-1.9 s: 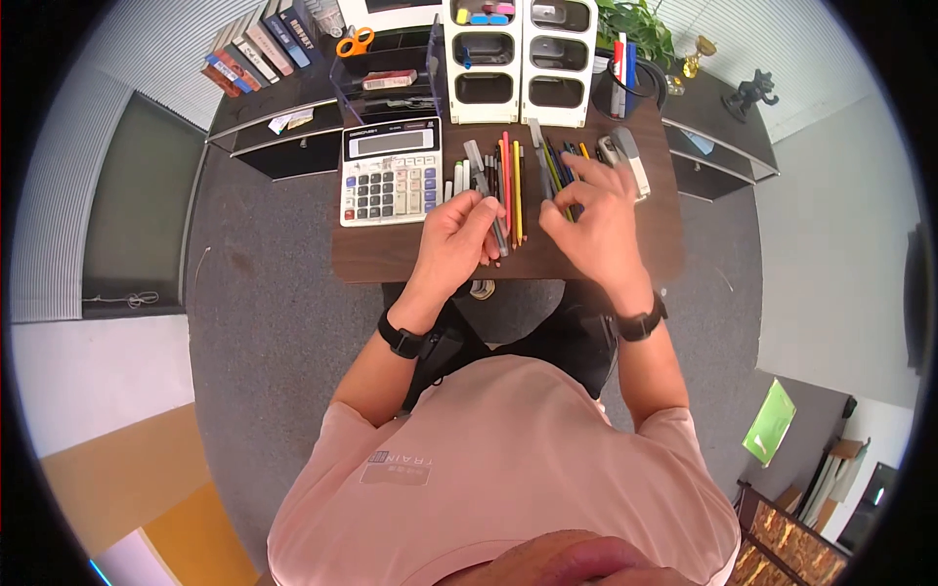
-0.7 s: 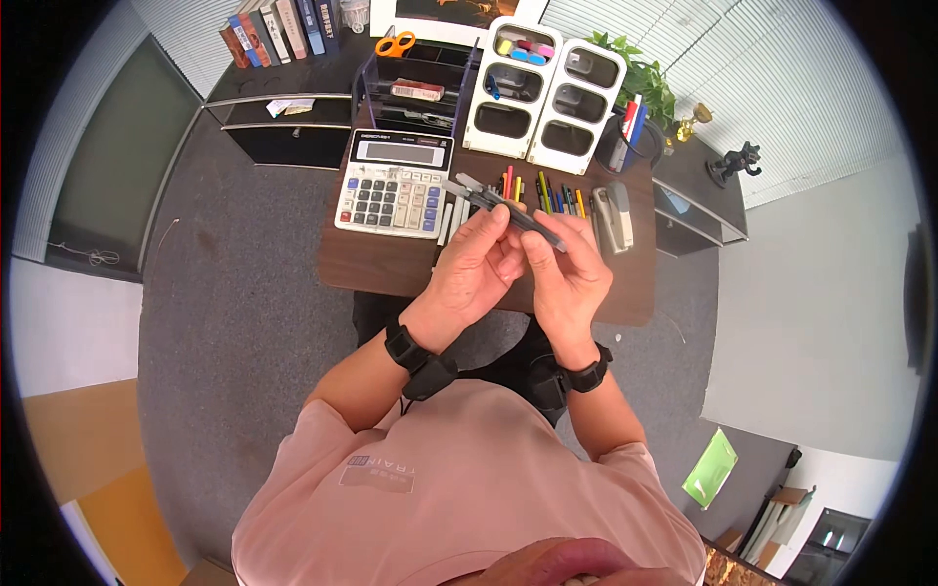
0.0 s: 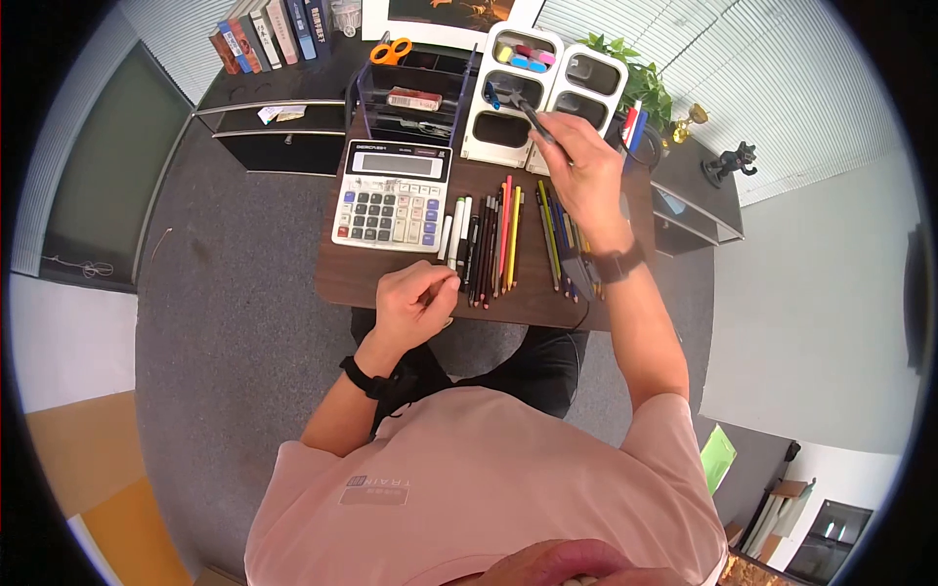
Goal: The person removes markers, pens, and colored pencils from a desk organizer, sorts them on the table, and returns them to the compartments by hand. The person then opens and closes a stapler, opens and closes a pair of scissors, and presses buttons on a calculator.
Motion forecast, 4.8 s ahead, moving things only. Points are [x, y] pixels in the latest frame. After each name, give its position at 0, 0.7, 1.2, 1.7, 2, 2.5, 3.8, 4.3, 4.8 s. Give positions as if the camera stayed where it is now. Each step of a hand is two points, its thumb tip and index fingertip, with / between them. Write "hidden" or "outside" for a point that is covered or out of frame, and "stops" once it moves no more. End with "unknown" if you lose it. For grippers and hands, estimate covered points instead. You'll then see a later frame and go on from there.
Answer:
thick black marker: hidden hidden hidden [610, 267] [610, 267] [610, 267] [606, 256] [630, 257] [602, 300]
left hand: [453, 280]/[452, 276] [451, 276]/[449, 275] [441, 271]/[439, 271] [436, 273]/[434, 269] [436, 271]/[433, 270] [435, 267]/[432, 270] [436, 273]/[433, 275] [429, 271]/[427, 264] [558, 317]/[565, 288]
right hand: [534, 140]/[539, 118] [545, 197]/[546, 172] [515, 295]/[515, 284] [521, 293]/[523, 284] [523, 301]/[528, 292] [596, 285]/[600, 274] [607, 280]/[615, 267] [605, 270]/[606, 253] [562, 315]/[561, 295]

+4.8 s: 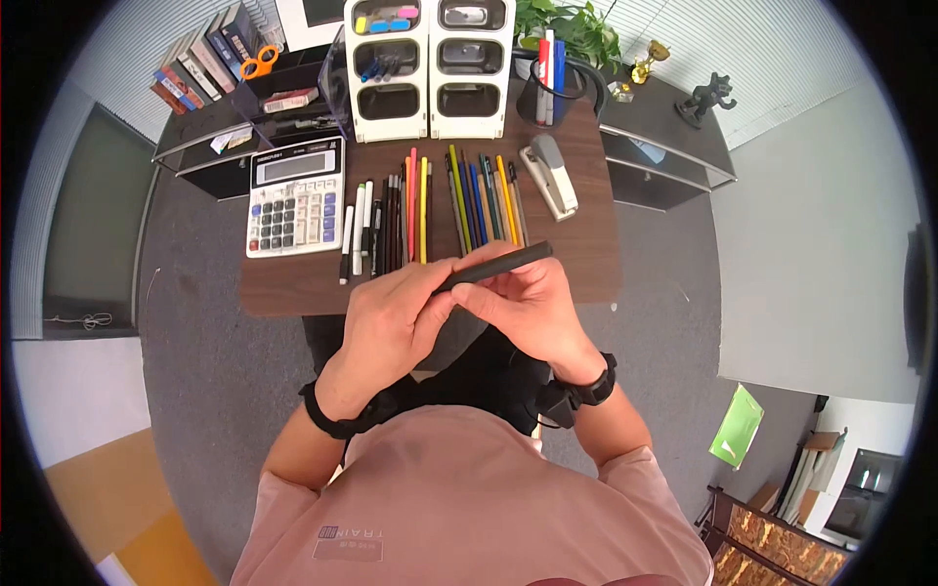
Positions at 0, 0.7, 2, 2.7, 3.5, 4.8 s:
thick black marker: [494, 267] [617, 58] hidden hidden hidden hidden
slim black pen: [377, 237] [377, 237] [377, 237] [377, 237] [380, 212] [414, 87]
left hand: [458, 296]/[456, 260] [326, 255]/[329, 250] [335, 252]/[333, 252] [336, 255]/[334, 251] [335, 259]/[332, 248] [335, 265]/[330, 255]
right hand: [458, 293]/[453, 269] [623, 47]/[627, 63] [413, 266]/[413, 236] [380, 281]/[354, 191] [383, 261]/[381, 154] [427, 129]/[426, 105]

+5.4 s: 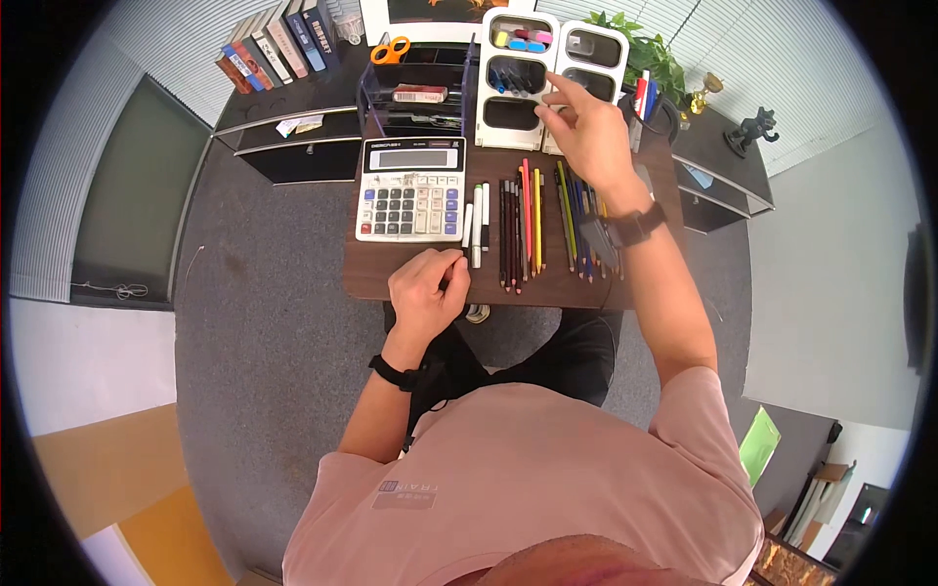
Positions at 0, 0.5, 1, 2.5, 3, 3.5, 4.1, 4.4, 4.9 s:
white pen with green tip: [476, 226] [476, 226] [476, 231] [478, 240] [475, 253] [476, 264] stops
right hand: [541, 108]/[541, 92] [502, 236]/[499, 195] [478, 274]/[477, 186] [481, 281]/[476, 198] [476, 290]/[467, 207] [481, 306]/[472, 216] [479, 307]/[473, 224] [490, 311]/[480, 242] [481, 310]/[470, 284]

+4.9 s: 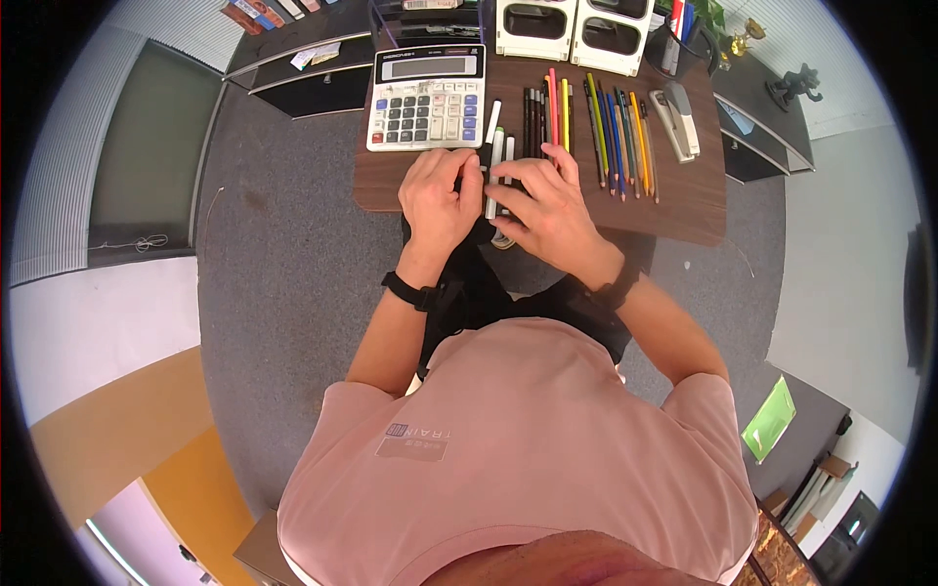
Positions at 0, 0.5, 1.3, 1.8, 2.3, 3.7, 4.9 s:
white pen with green tip: [494, 173] [489, 168] [549, 87] outside hidden hidden hidden
white marker with black cap: [509, 166] [509, 166] [509, 166] [509, 166] [509, 166] [508, 190] [506, 148]
white marker with black cap: [490, 132] [490, 132] [490, 132] [490, 132] [490, 132] [496, 133] [512, 135]
right hand: [501, 223]/[489, 192] [489, 217]/[479, 202] [565, 114]/[564, 100] [585, 15]/[589, 4] [580, 14]/outside [509, 221]/[505, 213] [502, 171]/[500, 154]

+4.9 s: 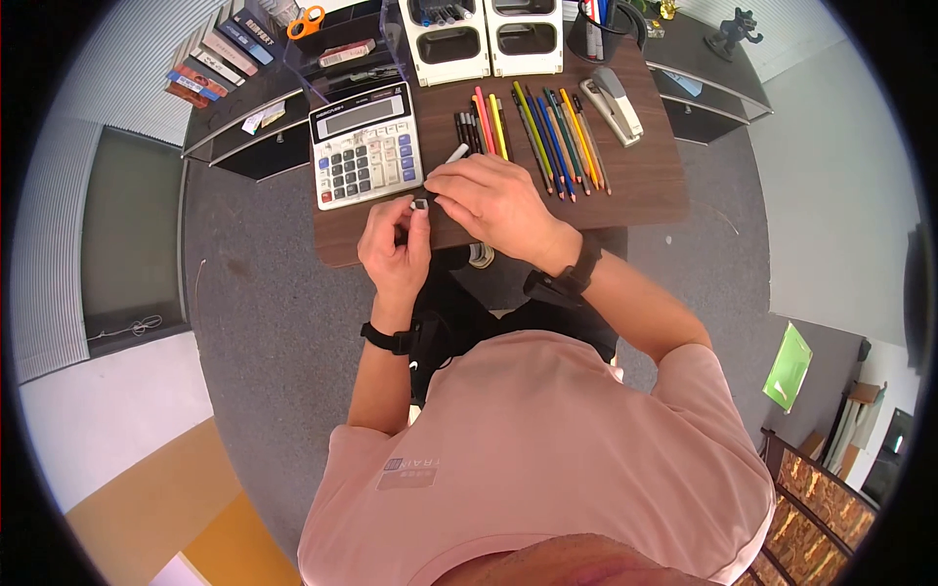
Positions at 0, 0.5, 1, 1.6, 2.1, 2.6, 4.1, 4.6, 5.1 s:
white marker with black cap: [438, 183] [417, 199] [434, 191] [448, 183] [448, 183] [447, 184] [455, 190] [521, 132] [504, 16]
white marker with black cap: [444, 167] [413, 198] [424, 191] [440, 180] [439, 179] [438, 182] [447, 186] [519, 127] [510, 12]
left hand: [422, 208]/[410, 198] [414, 205]/[406, 195] [428, 197]/[416, 178] [436, 193]/[435, 179] [434, 196]/[434, 185] [435, 197]/[435, 186] [447, 200]/[441, 184] [435, 201]/[437, 192] [441, 201]/[440, 193]
right hand: [443, 204]/[436, 189] [431, 205]/[424, 190] [438, 198]/[423, 177] [446, 170]/[461, 187] [468, 145]/[449, 143] [456, 159]/[445, 145] [469, 164]/[458, 158] [544, 136]/[535, 108] [515, 45]/[509, 7]

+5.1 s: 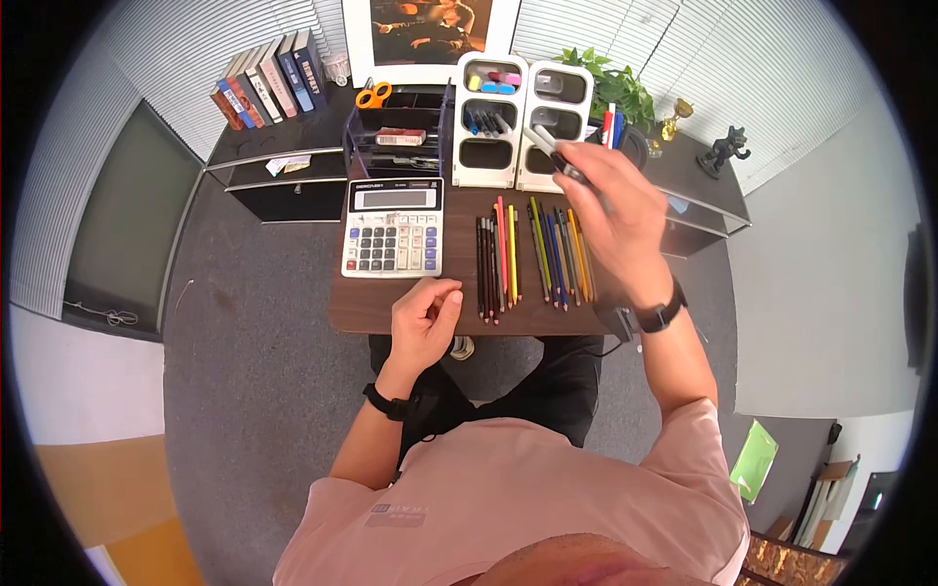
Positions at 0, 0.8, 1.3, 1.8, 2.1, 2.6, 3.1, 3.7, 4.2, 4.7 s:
white marker with black cap: [553, 154] [525, 88] [529, 92] [529, 96] [536, 95] [583, 121] [615, 141] [598, 218] [591, 264] [575, 197]
white marker with black cap: [557, 149] [526, 85] [530, 89] [530, 94] [537, 93] [584, 118] [617, 138] [600, 215] [592, 261] [576, 195]
right hand: [556, 180]/[561, 149] [534, 100]/[539, 80] [537, 105]/[543, 83] [530, 107]/[534, 87] [545, 108]/[550, 89] [593, 131]/[597, 115] [628, 150]/[631, 136] [619, 230]/[621, 215] [614, 272]/[610, 261] [601, 214]/[602, 192]

